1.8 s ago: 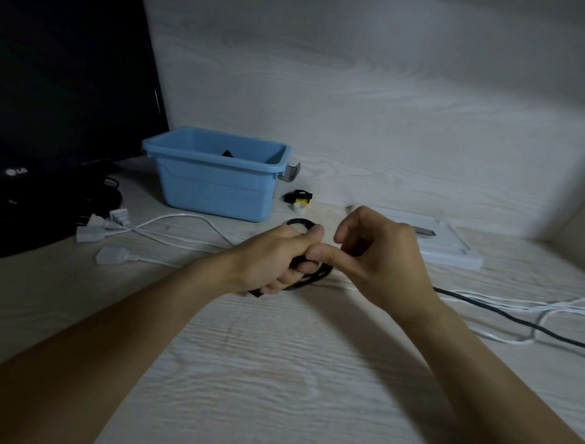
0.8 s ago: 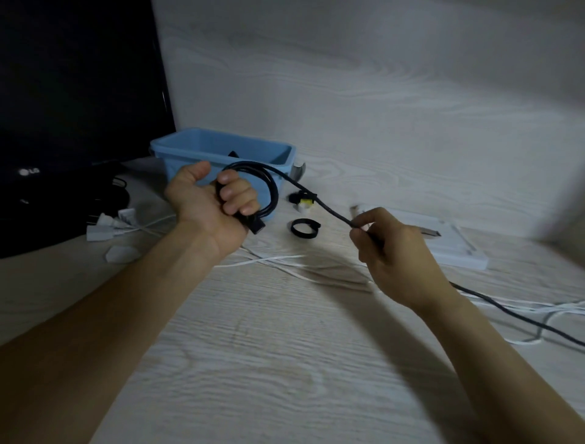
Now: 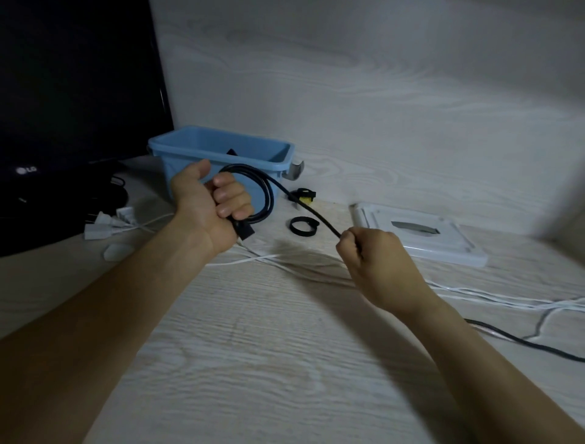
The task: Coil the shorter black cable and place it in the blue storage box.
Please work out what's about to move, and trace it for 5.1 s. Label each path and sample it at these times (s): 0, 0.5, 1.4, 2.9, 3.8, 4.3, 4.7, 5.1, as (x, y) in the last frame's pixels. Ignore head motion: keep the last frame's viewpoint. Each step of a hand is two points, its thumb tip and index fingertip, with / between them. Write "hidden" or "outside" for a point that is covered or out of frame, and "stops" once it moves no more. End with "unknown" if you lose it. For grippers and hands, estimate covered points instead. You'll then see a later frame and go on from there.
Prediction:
black cable: (253, 190) (271, 206) (308, 277) (259, 193) (281, 215) (300, 211) (298, 219) (303, 227)
left hand: (216, 164)/(218, 181) (269, 165)/(282, 173) (330, 211)/(304, 257) (232, 164)/(225, 185) (273, 170)/(279, 188) (314, 216)/(311, 223) (312, 234)/(309, 243) (327, 220)/(317, 269)
right hand: (346, 240)/(363, 261) (292, 272)/(309, 298) (320, 235)/(305, 256) (353, 210)/(358, 216) (298, 275)/(288, 270) (303, 270)/(312, 251) (313, 261)/(315, 258) (307, 249)/(344, 240)

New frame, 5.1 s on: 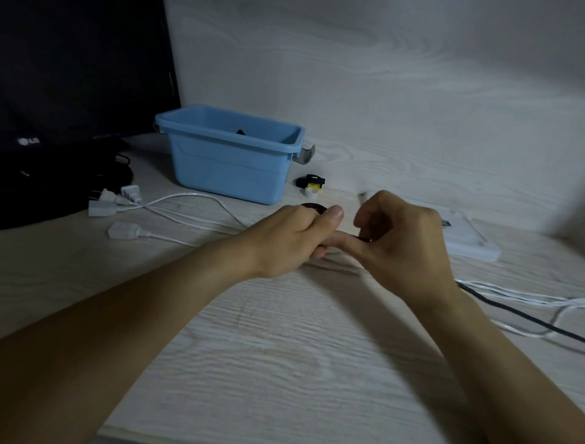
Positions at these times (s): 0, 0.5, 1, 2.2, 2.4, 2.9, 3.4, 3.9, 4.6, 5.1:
black cable: (316, 210) (316, 210) (323, 221) (308, 204) (322, 258) (311, 260) (311, 252) (275, 193) (287, 199) (298, 209)
left hand: (343, 203)/(328, 254) (308, 169)/(277, 202) (311, 174)/(285, 201) (325, 202)/(315, 229) (339, 201)/(321, 255) (342, 195)/(325, 281) (336, 203)/(308, 236) (259, 161)/(260, 171) (261, 152)/(280, 179) (302, 167)/(313, 187)
right hand: (320, 232)/(359, 225) (340, 215)/(328, 225) (357, 199)/(341, 241) (311, 241)/(325, 233) (318, 239)/(356, 226) (322, 240)/(351, 227) (329, 220)/(337, 223) (341, 243)/(327, 225) (310, 253)/(301, 259) (307, 251)/(301, 255)

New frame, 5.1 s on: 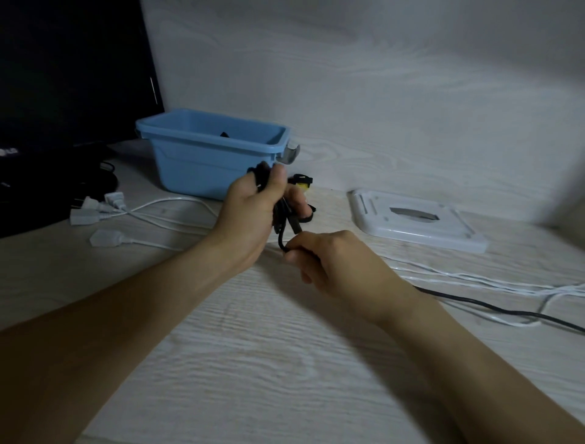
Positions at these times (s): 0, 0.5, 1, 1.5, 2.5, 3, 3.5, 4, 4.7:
black cable: (279, 209) (319, 253) (296, 259) (313, 247) (294, 232) (258, 189) (272, 205) (313, 225) (311, 271)
left hand: (281, 167)/(293, 186) (320, 226)/(310, 252) (323, 213)/(291, 261) (320, 195)/(289, 232) (286, 189)/(276, 211) (215, 156)/(238, 173) (271, 174)/(282, 192) (314, 207)/(300, 243) (334, 227)/(312, 259)
right hand: (289, 251)/(285, 255) (281, 252)/(299, 250) (320, 231)/(329, 240) (327, 209)/(304, 251) (325, 212)/(332, 241) (341, 216)/(349, 227) (286, 253)/(286, 259) (294, 244)/(323, 244) (335, 192)/(347, 230)

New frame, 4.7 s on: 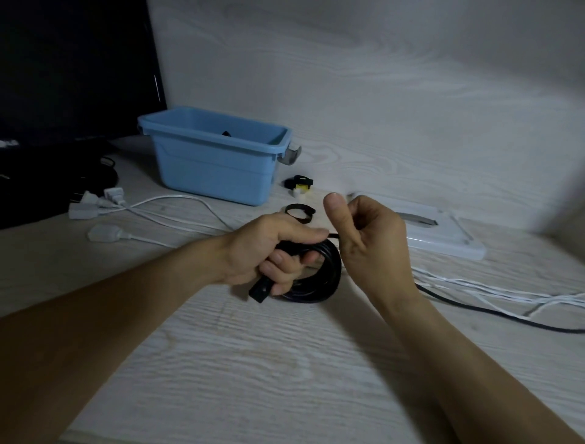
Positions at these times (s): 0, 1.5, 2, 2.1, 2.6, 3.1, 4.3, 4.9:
black cable: (309, 272) (246, 184) (254, 182) (259, 178) (269, 210) (253, 188) (291, 246) (290, 201)
left hand: (333, 229)/(310, 260) (217, 158)/(229, 163) (261, 163)/(267, 175) (275, 177)/(274, 179) (278, 186)/(282, 199) (230, 152)/(236, 167) (308, 196)/(279, 247) (273, 137)/(256, 186)
right hand: (335, 194)/(346, 232) (324, 222)/(317, 220) (284, 271)/(268, 235) (284, 272)/(263, 241) (301, 251)/(278, 244) (302, 255)/(288, 247) (305, 220)/(313, 229) (316, 221)/(310, 248)

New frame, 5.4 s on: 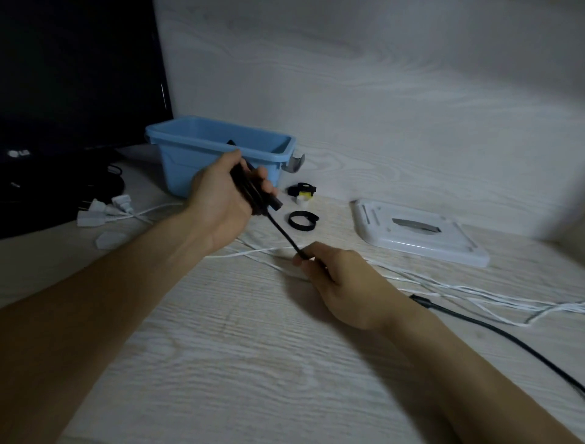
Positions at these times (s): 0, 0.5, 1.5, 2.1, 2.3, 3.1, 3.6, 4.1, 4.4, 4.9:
black cable: (252, 190) (300, 200) (301, 220) (240, 181) (245, 184) (310, 223) (317, 239) (314, 253) (314, 265) (269, 196)
left hand: (243, 150)/(251, 163) (316, 207)/(303, 226) (285, 164)/(271, 212) (205, 151)/(215, 172) (211, 147)/(228, 168) (332, 220)/(316, 242) (317, 180)/(299, 221) (326, 205)/(325, 230) (321, 216)/(325, 244) (256, 157)/(258, 180)
right hand: (304, 258)/(297, 258) (298, 244)/(286, 253) (333, 213)/(337, 219) (325, 233)/(320, 231) (310, 251)/(297, 242) (306, 248)/(350, 221) (349, 202)/(318, 204) (341, 208)/(314, 210) (331, 212)/(314, 233) (362, 226)/(357, 217)

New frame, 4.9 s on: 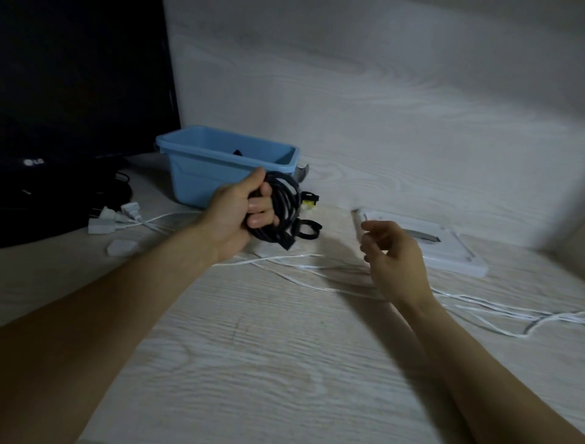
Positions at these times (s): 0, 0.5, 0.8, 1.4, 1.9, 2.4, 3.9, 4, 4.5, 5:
black cable: (277, 207) (255, 196) (250, 188) (253, 194) (256, 194) (257, 195) (266, 199) (263, 196) (265, 196) (291, 202)
black velcro cable tie: (310, 197) (310, 197) (306, 194) (328, 212) (325, 217) (339, 223) (354, 241) (354, 247) (356, 243) (336, 225)
yellow velcro cable tie: (309, 203) (309, 203) (309, 203) (318, 211) (327, 218) (340, 227) (344, 237) (347, 237) (347, 237) hidden
left hand: (265, 168)/(267, 191) (261, 178)/(252, 208) (260, 177)/(256, 206) (264, 184)/(259, 212) (265, 186)/(259, 213) (268, 187)/(261, 216) (277, 190)/(266, 221) (271, 187)/(258, 219) (274, 185)/(258, 219) (323, 212)/(305, 213)
right hand: (366, 236)/(360, 227) (326, 225)/(326, 214) (312, 205)/(308, 190) (326, 225)/(332, 218) (323, 216)/(333, 218) (334, 219)/(342, 218) (349, 239)/(357, 241) (349, 250)/(360, 246) (344, 240)/(358, 246) (319, 232)/(335, 233)

